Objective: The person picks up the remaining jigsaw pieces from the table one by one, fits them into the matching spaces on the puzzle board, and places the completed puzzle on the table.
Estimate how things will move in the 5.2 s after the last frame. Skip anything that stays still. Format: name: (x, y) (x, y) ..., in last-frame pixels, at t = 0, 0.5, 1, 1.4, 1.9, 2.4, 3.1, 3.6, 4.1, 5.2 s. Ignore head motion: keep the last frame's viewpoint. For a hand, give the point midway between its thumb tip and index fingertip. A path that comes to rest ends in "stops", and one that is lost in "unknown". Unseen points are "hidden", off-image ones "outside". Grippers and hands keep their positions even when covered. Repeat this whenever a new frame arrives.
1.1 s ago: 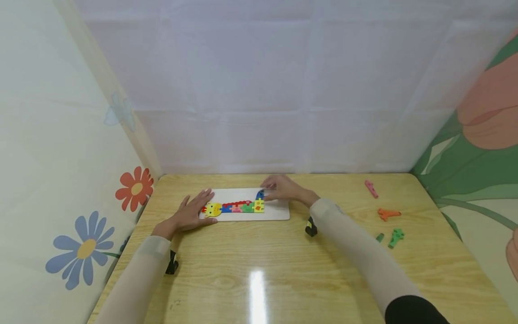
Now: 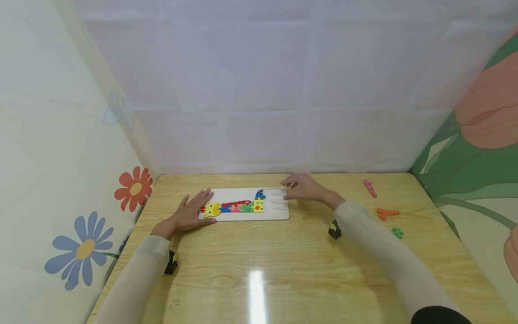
right hand: (274, 191) (285, 191) (299, 191) (308, 191) (324, 191) (337, 189) (351, 189) (357, 188) stops

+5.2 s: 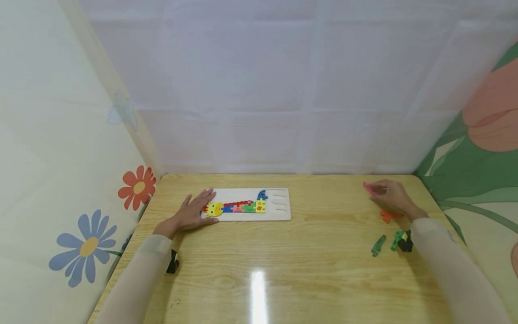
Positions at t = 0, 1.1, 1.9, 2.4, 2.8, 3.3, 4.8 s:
pink puzzle piece: (371, 189) (369, 191) (367, 192) (366, 192) (363, 190) (358, 189) (334, 191)
right hand: (361, 192) (358, 191) (357, 192) (355, 192) (352, 192) (347, 192) (324, 192)

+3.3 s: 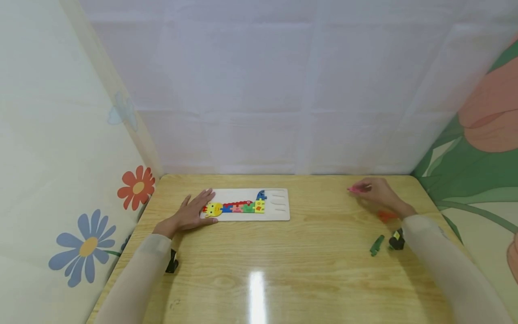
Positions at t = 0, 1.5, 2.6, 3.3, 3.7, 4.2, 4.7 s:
pink puzzle piece: (357, 189) (333, 191) (320, 192) (311, 193) (304, 196) (298, 199) (291, 202)
right hand: (345, 192) (323, 192) (311, 195) (302, 195) (296, 198) (290, 200) (281, 203)

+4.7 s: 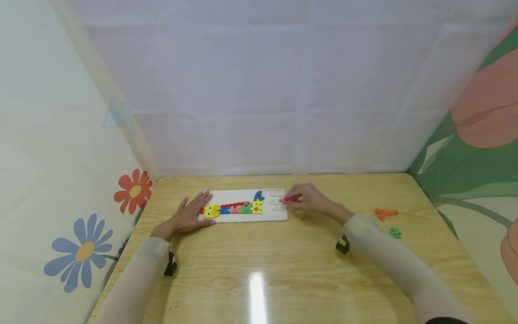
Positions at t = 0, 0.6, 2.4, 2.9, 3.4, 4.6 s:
pink puzzle piece: (288, 202) (281, 204) (271, 210) stops
right hand: (278, 203) (270, 206) (259, 211) stops

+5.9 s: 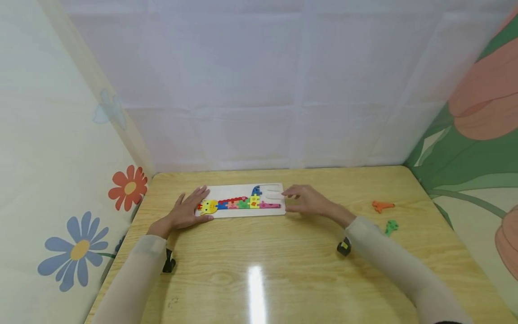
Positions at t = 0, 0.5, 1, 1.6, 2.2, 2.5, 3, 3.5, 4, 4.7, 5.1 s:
right hand: (275, 203) (291, 198) (309, 197) (328, 198) (347, 203) (357, 206) (368, 213) (375, 222) (377, 228) stops

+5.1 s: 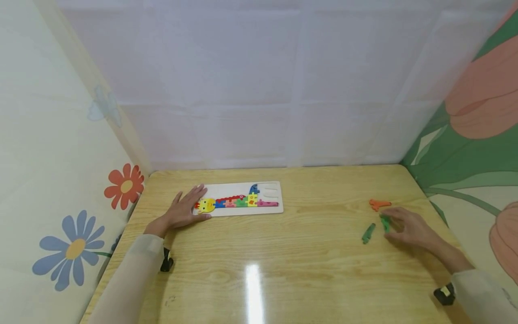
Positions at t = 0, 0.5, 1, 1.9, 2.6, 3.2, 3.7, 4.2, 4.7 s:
bright green puzzle piece: (385, 222) (386, 221) (386, 221) (387, 219) (386, 218) (385, 218) (385, 214) (379, 210) (371, 206)
right hand: (374, 225) (378, 225) (376, 226) (380, 224) (378, 221) (377, 220) (378, 216) (372, 211) (365, 207)

